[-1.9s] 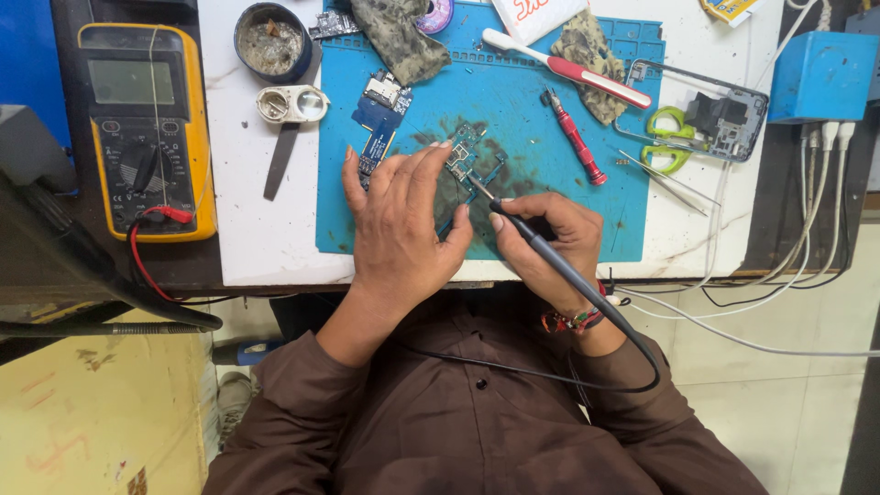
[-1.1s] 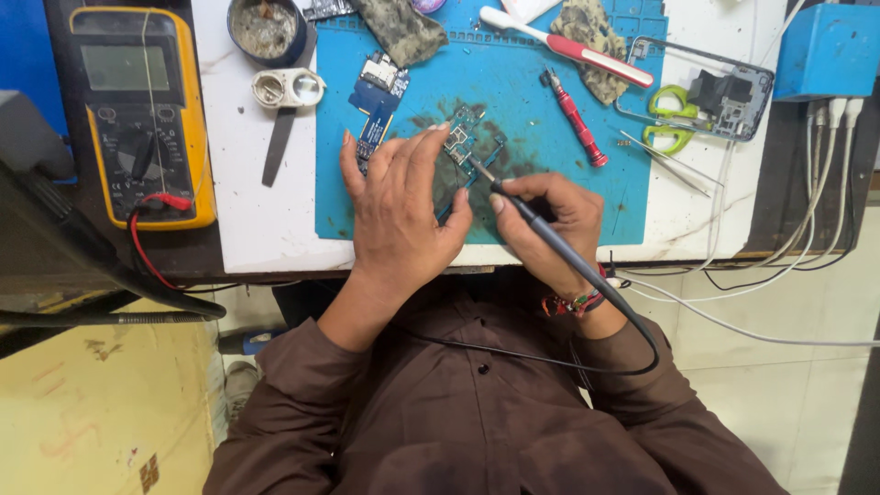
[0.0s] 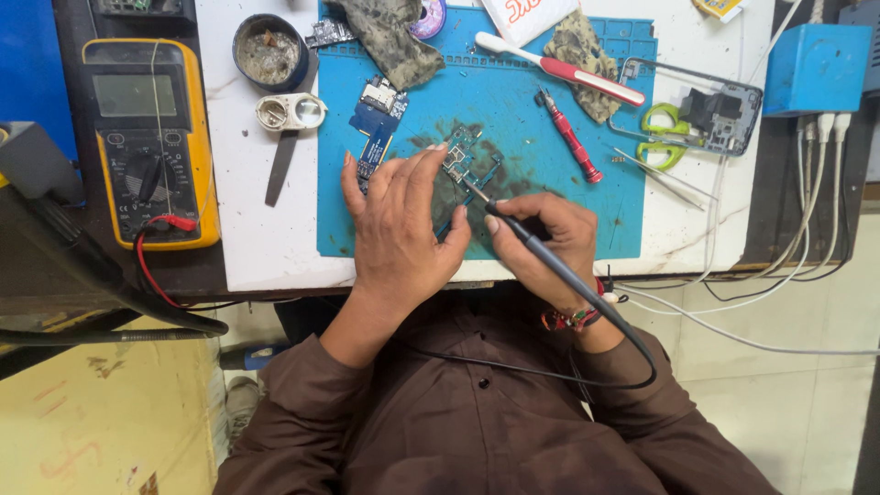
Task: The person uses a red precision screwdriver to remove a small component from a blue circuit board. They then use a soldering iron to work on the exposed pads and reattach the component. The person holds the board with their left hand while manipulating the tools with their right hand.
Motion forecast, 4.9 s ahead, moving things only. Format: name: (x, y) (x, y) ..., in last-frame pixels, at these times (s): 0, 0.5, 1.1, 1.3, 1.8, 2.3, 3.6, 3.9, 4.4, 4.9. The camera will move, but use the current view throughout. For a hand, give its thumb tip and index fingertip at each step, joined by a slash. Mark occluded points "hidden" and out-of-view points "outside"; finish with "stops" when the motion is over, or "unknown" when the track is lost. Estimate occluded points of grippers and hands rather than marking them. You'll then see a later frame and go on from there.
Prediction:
grey soldering iron: (543, 253) (543, 249) (544, 246) (544, 245) (560, 246) (589, 269) (554, 242) stops
right hand: (495, 217)/(504, 204) (495, 214)/(505, 201) (497, 213)/(508, 199) (498, 211)/(508, 198) (516, 209)/(527, 196) (544, 227)/(546, 220) (500, 208)/(511, 201) stops

